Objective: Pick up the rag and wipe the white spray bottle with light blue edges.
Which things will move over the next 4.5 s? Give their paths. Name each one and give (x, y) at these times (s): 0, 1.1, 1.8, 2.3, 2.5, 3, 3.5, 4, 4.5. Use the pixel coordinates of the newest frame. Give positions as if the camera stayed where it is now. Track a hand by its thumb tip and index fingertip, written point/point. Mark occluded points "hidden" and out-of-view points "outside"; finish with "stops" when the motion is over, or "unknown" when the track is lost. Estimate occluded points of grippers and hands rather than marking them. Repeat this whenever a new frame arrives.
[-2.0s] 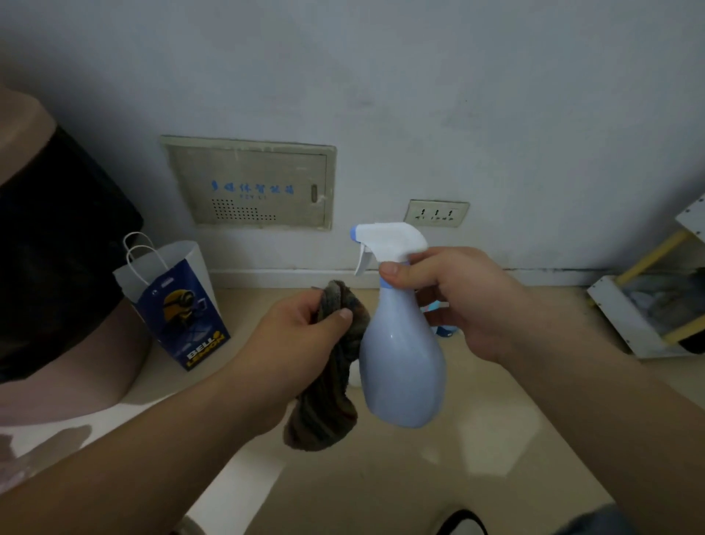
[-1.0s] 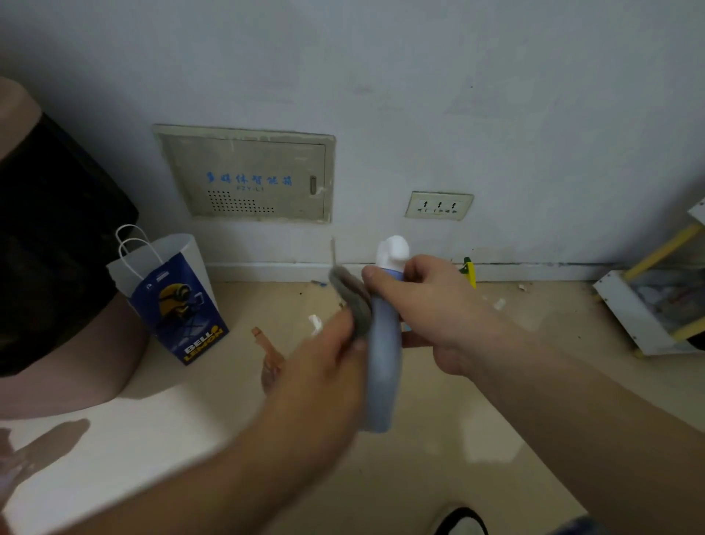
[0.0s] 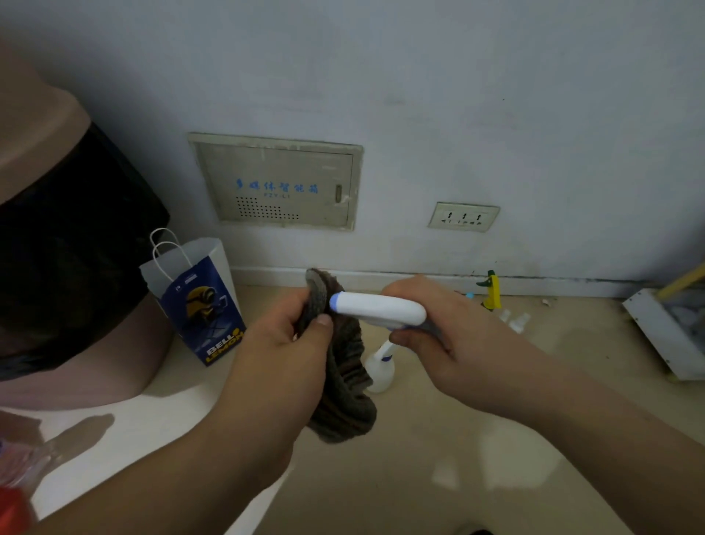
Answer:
striped dark rag: (340, 370) (336, 440) (369, 304) (345, 426) (348, 394) (356, 312) (381, 343) (328, 424) (392, 349)
pale blue spray bottle with white head: (397, 317) (418, 384) (423, 380) (421, 382) (434, 407) (435, 411) (408, 358) (388, 356) (425, 304)
left hand: (326, 313)/(346, 284) (345, 336)/(372, 312) (353, 333)/(375, 292) (349, 331)/(366, 290) (370, 344)/(404, 307) (380, 370)/(420, 311) (402, 344)/(426, 309) (423, 358)/(420, 334) (390, 339)/(414, 280)
right hand: (395, 332)/(379, 310) (374, 356)/(374, 347) (380, 346)/(375, 337) (379, 344)/(370, 336) (382, 341)/(380, 345) (390, 342)/(378, 340) (389, 306)/(390, 288) (375, 319)/(368, 302) (399, 275)/(392, 274)

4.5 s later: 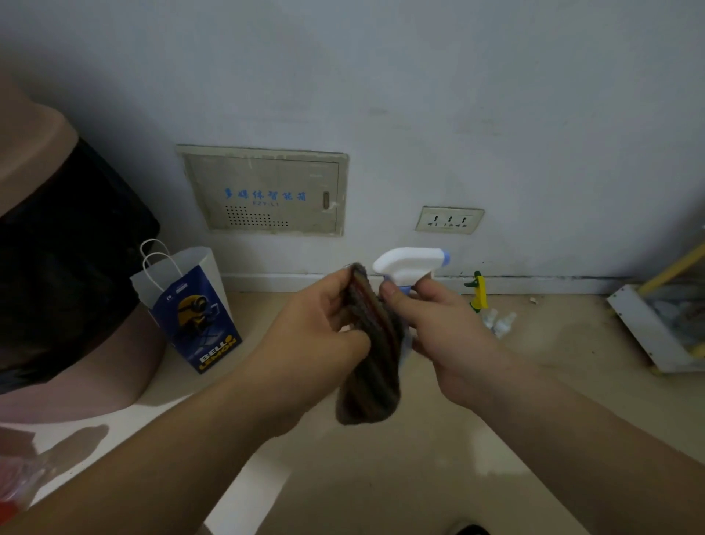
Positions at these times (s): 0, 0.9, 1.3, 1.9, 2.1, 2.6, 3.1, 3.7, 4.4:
striped dark rag: (372, 353) (384, 369) (394, 369) (383, 366) (394, 387) (383, 394) (374, 370) (361, 409) (345, 311)
pale blue spray bottle with white head: (404, 309) (403, 303) (393, 292) (398, 308) (387, 290) (380, 296) (336, 360) (364, 304) (331, 348)
left hand: (371, 343)/(391, 286) (370, 351)/(372, 331) (379, 345)/(373, 314) (366, 343)/(369, 339) (387, 347)/(377, 326) (387, 340)/(364, 331) (345, 325)/(345, 330) (380, 335)/(343, 319) (314, 267)/(337, 275)
right hand: (379, 281)/(373, 280) (422, 247)/(412, 256) (384, 274)/(374, 287) (406, 259)/(396, 265) (368, 289)/(358, 302) (364, 293)/(350, 307) (376, 294)/(363, 314) (348, 301)/(342, 323) (348, 389)/(332, 346)

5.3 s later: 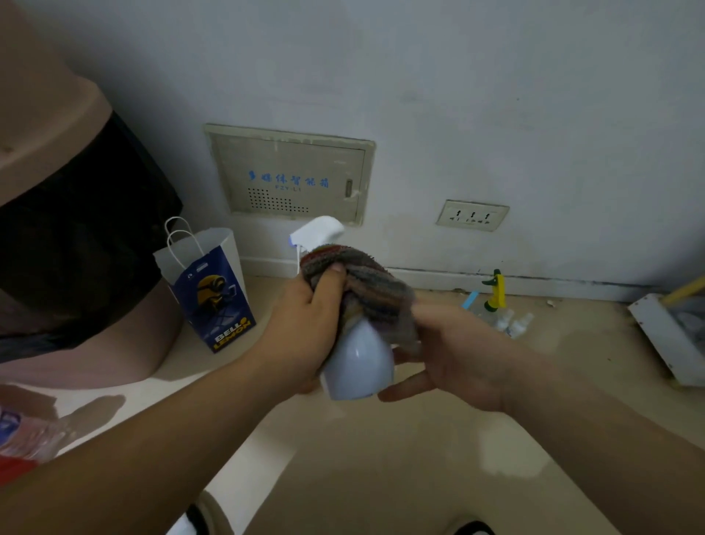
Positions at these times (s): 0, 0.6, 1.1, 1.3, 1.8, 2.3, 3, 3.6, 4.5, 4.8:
striped dark rag: (363, 293) (416, 355) (381, 360) (387, 364) (418, 345) (393, 343) (378, 329) (403, 328) (371, 371) (368, 329)
pale blue spray bottle with white head: (350, 331) (409, 300) (372, 283) (360, 297) (409, 300) (408, 278) (405, 330) (398, 328) (424, 323) (416, 326)
left hand: (336, 261)/(358, 282) (419, 336)/(410, 300) (389, 312)/(383, 303) (386, 325)/(384, 306) (411, 337)/(414, 288) (375, 296)/(383, 323) (371, 290)/(388, 311) (395, 304)/(409, 308) (370, 336)/(371, 365) (378, 301)/(388, 314)
right hand: (380, 320)/(359, 319) (408, 277)/(381, 298) (386, 281)/(343, 293) (367, 275)/(350, 290) (404, 260)/(405, 266) (401, 267)/(391, 272) (408, 273)/(398, 271) (405, 273)/(400, 278) (438, 264)/(430, 259) (438, 261)/(428, 265)

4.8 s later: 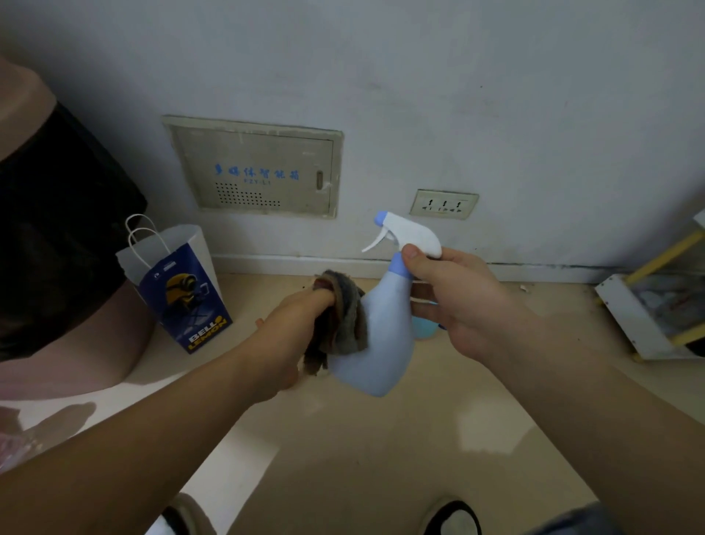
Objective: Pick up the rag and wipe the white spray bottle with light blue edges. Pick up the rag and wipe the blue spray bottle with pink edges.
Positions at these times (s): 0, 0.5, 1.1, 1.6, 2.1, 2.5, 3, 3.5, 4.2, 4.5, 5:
striped dark rag: (336, 320) (353, 313) (356, 329) (306, 307) (300, 272) (341, 296) (364, 369) (353, 361) (374, 383) (391, 387) (384, 392)
pale blue spray bottle with white head: (384, 314) (381, 315) (347, 285) (332, 306) (346, 285) (374, 303) (421, 304) (428, 312) (393, 341) stops
blue spray bottle with pink trim: (424, 325) (424, 325) (424, 325) (424, 325) (424, 325) (424, 325) (424, 325) (424, 325) (424, 325) (438, 276) (436, 283)
left hand: (344, 291)/(356, 303) (348, 297)/(366, 297) (369, 304)/(365, 298) (296, 298)/(319, 264) (298, 274)/(318, 232) (341, 323)/(371, 270) (351, 376)/(387, 369) (354, 338)/(356, 337) (371, 362)/(375, 372) (390, 364)/(389, 372) (382, 369)/(386, 380)
right hand: (403, 248)/(394, 254) (385, 251)/(398, 262) (333, 282)/(350, 280) (360, 334)/(340, 326) (343, 330)/(356, 292) (374, 273)/(350, 293) (423, 269)/(419, 281) (414, 298)/(429, 302) (410, 379)/(406, 354) (426, 311)/(442, 307) (437, 304)/(436, 314)

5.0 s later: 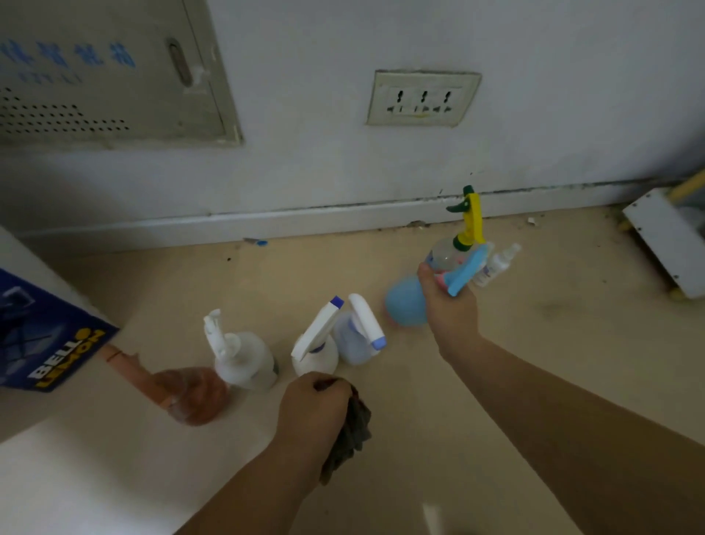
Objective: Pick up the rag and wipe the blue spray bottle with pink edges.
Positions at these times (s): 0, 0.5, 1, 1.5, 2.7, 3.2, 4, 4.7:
striped dark rag: (349, 428) (333, 522) hidden hidden hidden hidden hidden hidden
left hand: (344, 389)/(351, 405) (386, 415)/(356, 410) unknown
right hand: (422, 268)/(423, 283) (700, 258)/(624, 240) unknown

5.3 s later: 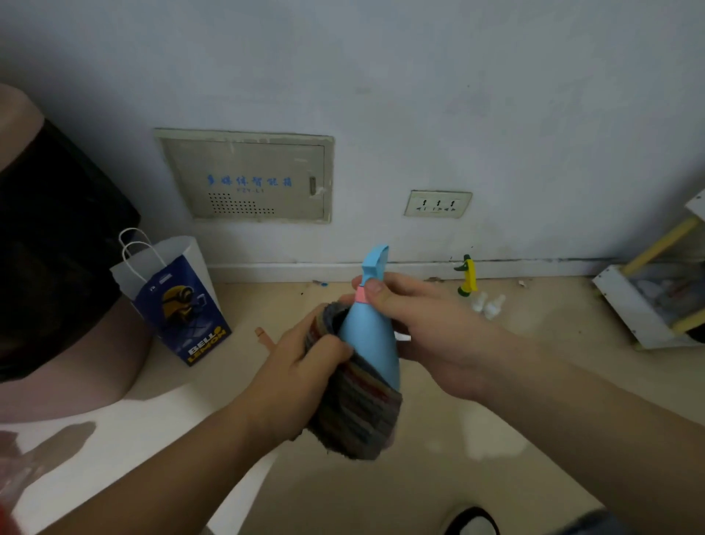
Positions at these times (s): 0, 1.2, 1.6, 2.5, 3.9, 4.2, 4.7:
striped dark rag: (352, 397) (374, 391) (370, 370) (336, 362) (315, 332) (298, 314) (324, 289)
blue spray bottle with pink trim: (369, 334) (375, 318) (374, 328) (324, 298) (334, 325) (346, 325) (360, 316)
left hand: (353, 347)/(366, 320) (401, 359)/(353, 292) (407, 377)/(339, 296) (356, 333)/(327, 297) (288, 288)/(333, 298) (282, 280)/(329, 287) (342, 313)/(350, 290)
right hand: (368, 282)/(351, 288) (369, 266)/(364, 279) (369, 275)/(363, 288) (343, 279)/(320, 326) (343, 311)/(327, 301) (352, 307)/(331, 316) (354, 294)/(343, 316)

